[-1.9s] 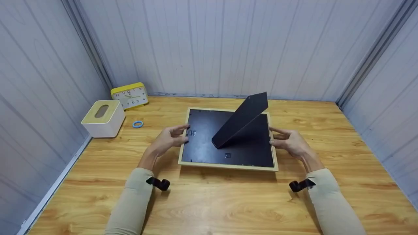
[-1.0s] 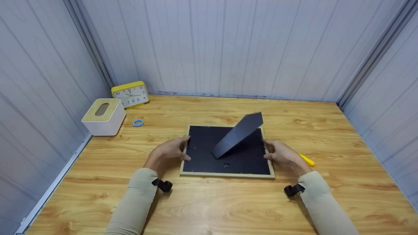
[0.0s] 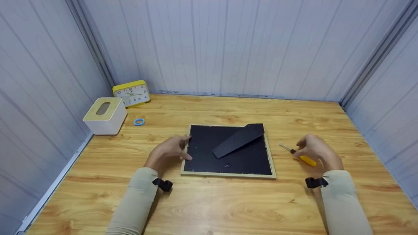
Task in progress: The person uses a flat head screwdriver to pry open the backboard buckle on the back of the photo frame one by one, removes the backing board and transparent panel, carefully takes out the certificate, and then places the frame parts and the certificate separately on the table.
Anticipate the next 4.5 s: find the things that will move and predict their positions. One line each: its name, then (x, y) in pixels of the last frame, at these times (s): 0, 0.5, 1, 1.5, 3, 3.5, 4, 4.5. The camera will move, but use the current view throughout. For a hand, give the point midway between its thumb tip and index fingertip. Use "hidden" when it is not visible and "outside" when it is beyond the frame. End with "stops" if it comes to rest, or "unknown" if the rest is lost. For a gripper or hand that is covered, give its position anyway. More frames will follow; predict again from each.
yellow-handled flat head screwdriver: (298, 154) (296, 151) (272, 137) (232, 138) (204, 142) (205, 142) (202, 138) (191, 130)
right hand: (291, 149) (293, 152) (272, 137) (233, 139) (207, 143) (207, 142) (203, 141) (193, 136)

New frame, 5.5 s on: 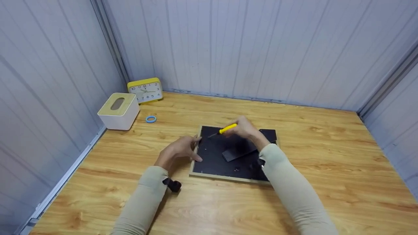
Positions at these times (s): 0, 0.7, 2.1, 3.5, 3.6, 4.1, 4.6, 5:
yellow-handled flat head screwdriver: (222, 131) (217, 127) (208, 116) (252, 122) (269, 124) (280, 150) (286, 138) (279, 155)
right hand: (221, 131) (219, 127) (205, 119) (252, 127) (262, 131) (276, 155) (280, 142) (274, 153)

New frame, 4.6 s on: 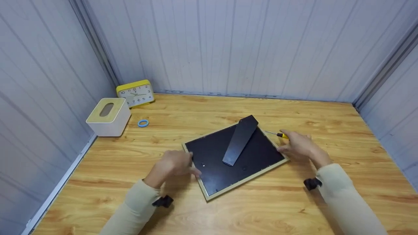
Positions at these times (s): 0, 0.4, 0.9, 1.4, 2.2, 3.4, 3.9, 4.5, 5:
yellow-handled flat head screwdriver: (282, 135) (276, 153) (273, 137) (263, 149) (267, 145) (233, 173) (227, 175) (223, 171) (207, 164)
right hand: (276, 140) (271, 152) (268, 140) (264, 155) (267, 147) (233, 173) (227, 175) (220, 173) (206, 171)

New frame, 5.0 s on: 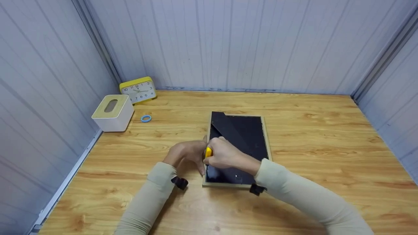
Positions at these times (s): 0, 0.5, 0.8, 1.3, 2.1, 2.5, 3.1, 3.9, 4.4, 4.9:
yellow-handled flat head screwdriver: (208, 154) (208, 154) (234, 160) (227, 127) (227, 125) (226, 126) (221, 117) (222, 117) (214, 112) (210, 112)
left hand: (208, 163) (209, 164) (209, 154) (210, 141) (211, 144) stops
right hand: (208, 161) (209, 161) (234, 159) (227, 128) (226, 126) (225, 125) (217, 118) (217, 119) (211, 117) (208, 116)

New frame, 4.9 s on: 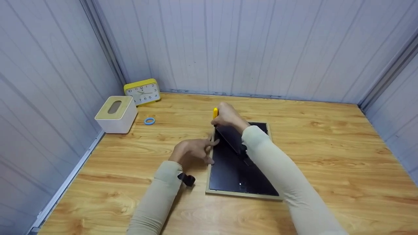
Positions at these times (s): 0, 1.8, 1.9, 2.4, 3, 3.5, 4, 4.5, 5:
yellow-handled flat head screwdriver: (216, 117) (274, 159) (273, 163) (280, 144) (280, 141) (246, 141) (231, 148) (227, 151) (227, 152)
left hand: (216, 150) (199, 135) (200, 134) (203, 151) (207, 154) (207, 154) unknown
right hand: (213, 121) (273, 163) (272, 168) (281, 154) (282, 141) (248, 141) (232, 147) (228, 151) (228, 151)

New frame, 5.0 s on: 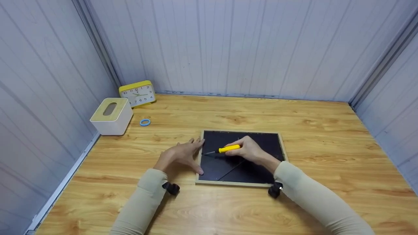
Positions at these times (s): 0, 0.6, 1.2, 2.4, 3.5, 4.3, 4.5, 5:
wooden photo frame with black backing: hidden hidden (243, 157) hidden (243, 159) (252, 162) (251, 163) (248, 158)
yellow-handled flat head screwdriver: (221, 150) (219, 149) (200, 137) (272, 141) (277, 156) (280, 145) (273, 161) (269, 143)
right hand: (223, 150) (219, 148) (200, 139) (268, 147) (276, 160) (279, 151) (273, 161) (268, 150)

